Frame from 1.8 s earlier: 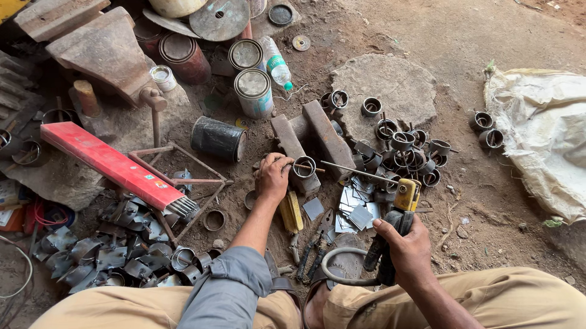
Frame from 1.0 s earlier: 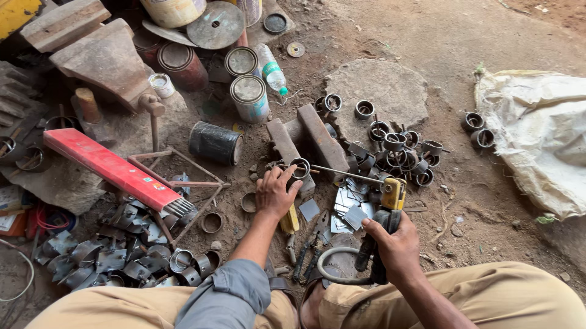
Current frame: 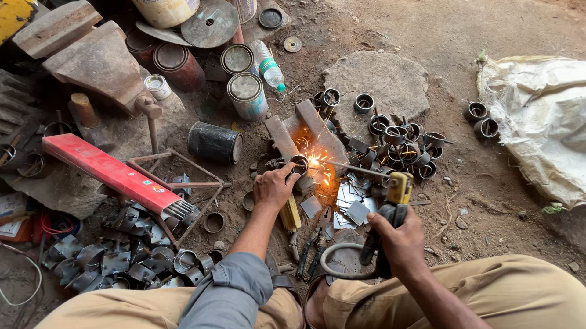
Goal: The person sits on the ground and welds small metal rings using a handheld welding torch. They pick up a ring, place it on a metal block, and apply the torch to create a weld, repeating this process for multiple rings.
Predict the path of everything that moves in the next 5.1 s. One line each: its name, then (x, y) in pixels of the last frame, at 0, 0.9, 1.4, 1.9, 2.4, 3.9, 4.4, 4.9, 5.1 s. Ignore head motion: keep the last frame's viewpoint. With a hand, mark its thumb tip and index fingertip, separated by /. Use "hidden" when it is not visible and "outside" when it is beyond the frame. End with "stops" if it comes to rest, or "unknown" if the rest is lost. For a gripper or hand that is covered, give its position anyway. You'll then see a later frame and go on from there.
yellow and black welding electrode holder: (396, 202) (390, 204) (393, 203) (390, 205) (391, 205) (392, 202) (389, 203) (405, 202) (409, 200)
left hand: (301, 171)/(289, 154) (301, 171)/(293, 157) (292, 167)/(290, 162) (287, 171)/(283, 169) (287, 170)/(282, 170) (374, 204)/(373, 184) (386, 218)/(382, 198) (366, 221)/(362, 208) (403, 277)/(400, 266)
right hand: (370, 216)/(381, 214) (367, 218)/(378, 217) (371, 216)/(381, 215) (369, 217)/(377, 214) (372, 217)/(380, 214) (370, 215)/(380, 214) (367, 218)/(376, 216) (383, 212)/(395, 210) (385, 212)/(396, 210)

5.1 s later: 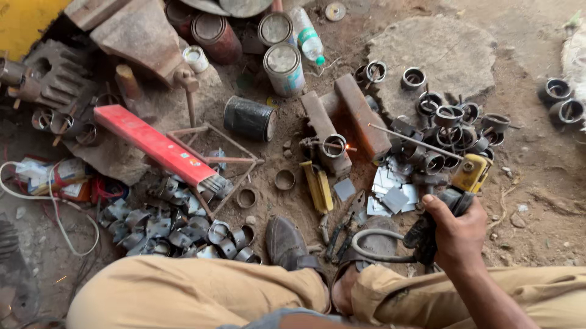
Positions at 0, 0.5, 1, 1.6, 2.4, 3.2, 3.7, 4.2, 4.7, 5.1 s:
yellow and black welding electrode holder: (461, 188) (460, 189) (459, 189) (457, 187) (445, 190) (438, 191) (433, 193) stops
left hand: (447, 273)/(444, 260) (321, 159)/(326, 148) (332, 156)/(327, 155) (321, 150)/(323, 147) (334, 155)/(333, 152) (336, 155)/(331, 153) (331, 160)/(329, 152) (331, 166)/(330, 153) stops
right hand: (430, 199)/(444, 198) (428, 197)/(441, 196) (428, 198)/(438, 196) (427, 196)/(437, 194) (415, 201)/(427, 200) (407, 203)/(420, 200) (405, 205)/(417, 203) (405, 206)/(419, 206) (400, 209)/(414, 208) (405, 206)/(419, 207)

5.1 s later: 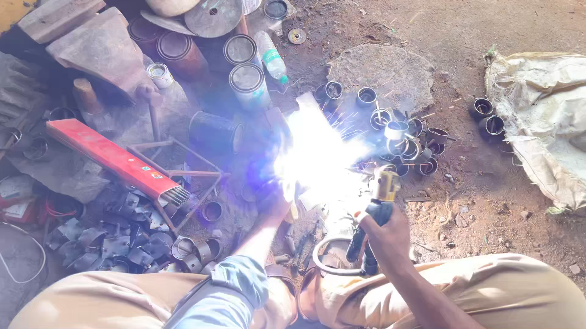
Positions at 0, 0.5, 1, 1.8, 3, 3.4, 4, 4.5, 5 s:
yellow and black welding electrode holder: (381, 201) (383, 201) (381, 201) (386, 201) (395, 198) (410, 193) (484, 196) (478, 192) (419, 195)
metal ring with cross pin: (297, 157) (297, 157) (296, 157) (296, 158) (296, 159) (295, 160) (308, 151) (259, 105) (352, 113)
left hand: (293, 179)/(293, 166) (293, 176)/(292, 166) (293, 176)/(291, 167) (286, 175)/(285, 173) (285, 169)/(285, 166) (290, 172)/(289, 164) (309, 150)/(307, 152) (266, 123)/(264, 100) (191, 166)/(190, 158)
right hand: (360, 212)/(372, 213) (360, 211)/(370, 210) (359, 213)/(369, 212) (363, 211)/(373, 210) (370, 208)/(382, 209) (386, 198)/(395, 198) (466, 185)/(469, 189) (460, 184)/(460, 187) (403, 197)/(404, 198)

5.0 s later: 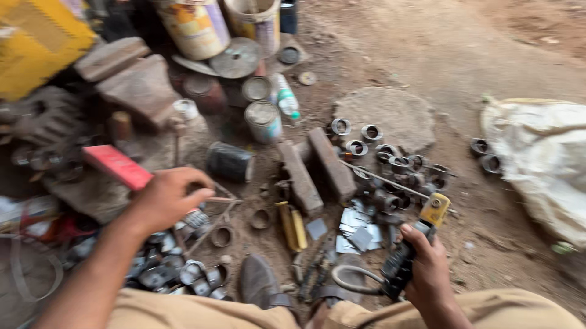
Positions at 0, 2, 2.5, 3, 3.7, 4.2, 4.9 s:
yellow and black welding electrode holder: (425, 228) hidden (429, 227) (417, 218) (419, 222) (410, 222) (411, 224)
metal ring with cross pin: hidden (50, 163) (103, 130) (178, 85) (306, 184) (309, 188) (310, 189)
left hand: (211, 193)/(209, 186) (69, 176)/(50, 162) (51, 162)/(47, 160) (171, 104)/(173, 93) (305, 194)/(305, 188) (294, 192)/(293, 168) (300, 193)/(299, 186)

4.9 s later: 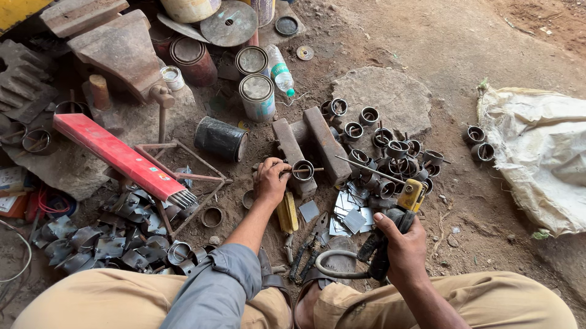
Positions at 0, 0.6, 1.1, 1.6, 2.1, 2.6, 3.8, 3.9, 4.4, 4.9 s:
yellow and black welding electrode holder: (405, 210) (404, 210) (394, 210) (385, 211) (379, 214) stops
left hand: (292, 175)/(291, 167) (293, 174)/(292, 168) (307, 185)/(304, 175) (297, 181)/(298, 179) (298, 184)/(294, 170) stops
right hand: (380, 217)/(387, 213) (379, 217)/(387, 214) (367, 220)/(380, 219) (360, 223)/(372, 222) stops

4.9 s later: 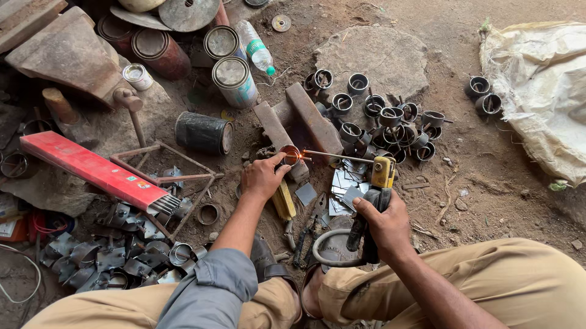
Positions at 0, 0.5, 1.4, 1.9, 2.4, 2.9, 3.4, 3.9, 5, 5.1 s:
yellow and black welding electrode holder: (380, 187) (374, 188) (394, 183) (380, 183) (377, 179) (367, 177) (353, 176) (336, 177) (301, 172) (297, 172)
metal ring with cross pin: (289, 155) (288, 155) (288, 156) (284, 156) (275, 151) (271, 152) (269, 148) (258, 149) (247, 147) (246, 147)
left hand: (290, 168)/(285, 154) (286, 167)/(279, 153) (283, 167)/(275, 152) (274, 168)/(276, 161) (276, 161)/(272, 162) (258, 156)/(266, 156) (271, 159)/(267, 159) (259, 160)/(257, 156) (248, 167)/(247, 155) (245, 167)/(245, 154)
right hand: (357, 201)/(368, 198) (350, 203)/(363, 200) (364, 195)/(379, 193) (355, 195)/(367, 191) (349, 190)/(362, 187) (342, 187)/(354, 185) (329, 187)/(341, 185) (315, 188)/(327, 186) (281, 182)/(294, 181) (278, 181)/(291, 181)

